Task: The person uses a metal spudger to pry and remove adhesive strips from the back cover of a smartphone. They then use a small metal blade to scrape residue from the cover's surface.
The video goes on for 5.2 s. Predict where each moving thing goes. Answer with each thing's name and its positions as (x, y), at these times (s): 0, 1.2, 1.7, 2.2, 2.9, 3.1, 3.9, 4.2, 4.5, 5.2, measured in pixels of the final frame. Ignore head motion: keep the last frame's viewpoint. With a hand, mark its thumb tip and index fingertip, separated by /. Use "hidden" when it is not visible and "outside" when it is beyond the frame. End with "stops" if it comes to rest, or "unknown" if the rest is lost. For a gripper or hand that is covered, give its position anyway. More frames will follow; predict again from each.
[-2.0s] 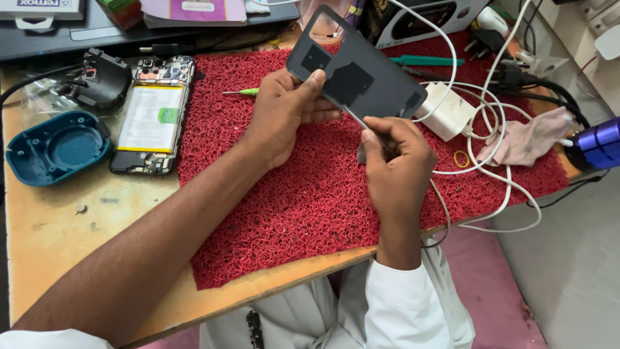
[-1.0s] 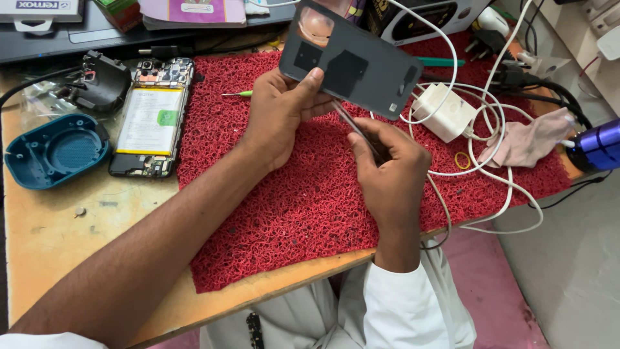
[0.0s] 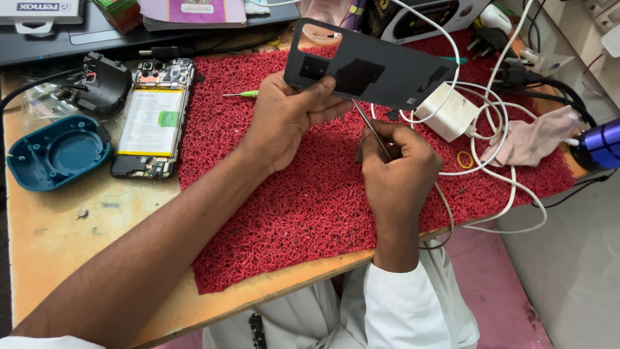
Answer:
dark grey phone back cover: (368, 68) (360, 49) (362, 47) (365, 51) (367, 53) (366, 53) (368, 56) (371, 66) (369, 63) (365, 66)
left hand: (329, 80)/(340, 79) (331, 89)/(331, 85) (334, 88)/(331, 84) (334, 92)/(332, 86) (333, 91)/(333, 84) (334, 90)/(334, 83) (337, 92)/(338, 85) (340, 94)/(338, 92) stops
right hand: (367, 131)/(372, 123) (366, 128)/(370, 120) (370, 128)/(374, 109) (367, 125)/(370, 113) (378, 123)/(366, 115) (376, 122)/(372, 115) (372, 125)/(372, 117) (373, 126)/(372, 115) (374, 127)/(373, 118) (376, 127)/(378, 121)

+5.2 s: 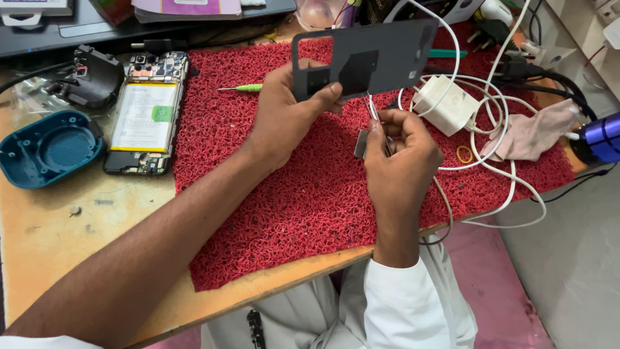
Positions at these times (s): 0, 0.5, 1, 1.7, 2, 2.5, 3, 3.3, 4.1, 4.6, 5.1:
dark grey phone back cover: (363, 60) (346, 64) (352, 65) (355, 67) stops
metal tweezers: (378, 124) (355, 132) (359, 130) (359, 130) (357, 131) (357, 131) (358, 129) (360, 127) (356, 129) (357, 130) (362, 126)
left hand: (338, 88)/(335, 86) (319, 62)/(330, 79) (321, 65)/(331, 80) (325, 68)/(331, 87) stops
right hand: (374, 123)/(377, 116) (348, 132)/(352, 125) (354, 131)/(358, 125) (352, 131)/(358, 126) (351, 134)/(357, 128) (351, 132)/(357, 130) (349, 130)/(358, 128) (353, 127)/(362, 125) (350, 131)/(357, 130) (350, 129)/(359, 132) (353, 124)/(359, 125)

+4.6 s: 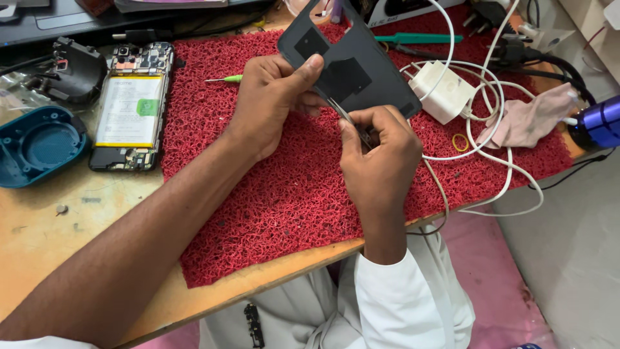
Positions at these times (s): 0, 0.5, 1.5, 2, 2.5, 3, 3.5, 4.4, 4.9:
metal tweezers: (350, 121) (355, 118) (351, 123) (352, 123) (350, 121) (356, 115) (352, 118) (363, 118) (368, 117)
left hand: (317, 60)/(323, 84) (316, 59)/(324, 79) (318, 64)/(326, 82) (317, 64)/(326, 83) (317, 63)/(326, 82) (315, 59)/(324, 74) (312, 57)/(324, 70) (315, 67)/(319, 63) (313, 58)/(318, 37)
right hand: (342, 121)/(351, 124) (346, 116)/(352, 117) (345, 124)/(352, 125) (344, 123)/(353, 123) (344, 120)/(351, 120) (346, 112)/(351, 110) (345, 116)/(347, 105) (354, 119)/(359, 100) (361, 115)/(365, 98)

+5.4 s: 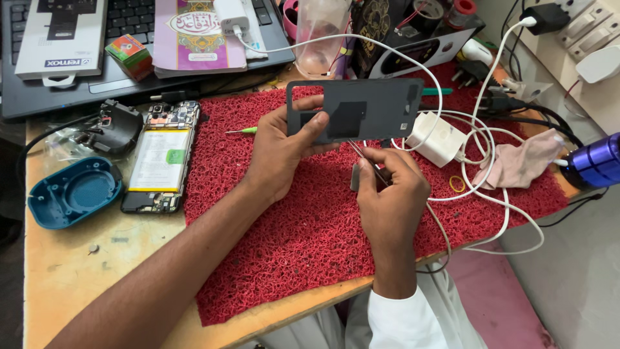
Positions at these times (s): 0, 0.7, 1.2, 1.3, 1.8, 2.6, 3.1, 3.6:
right hand: (363, 160)/(364, 152) (365, 159)/(363, 151) (349, 163)/(361, 144) (353, 161)/(359, 147) (358, 158)/(361, 148) (361, 157)/(361, 147) stops

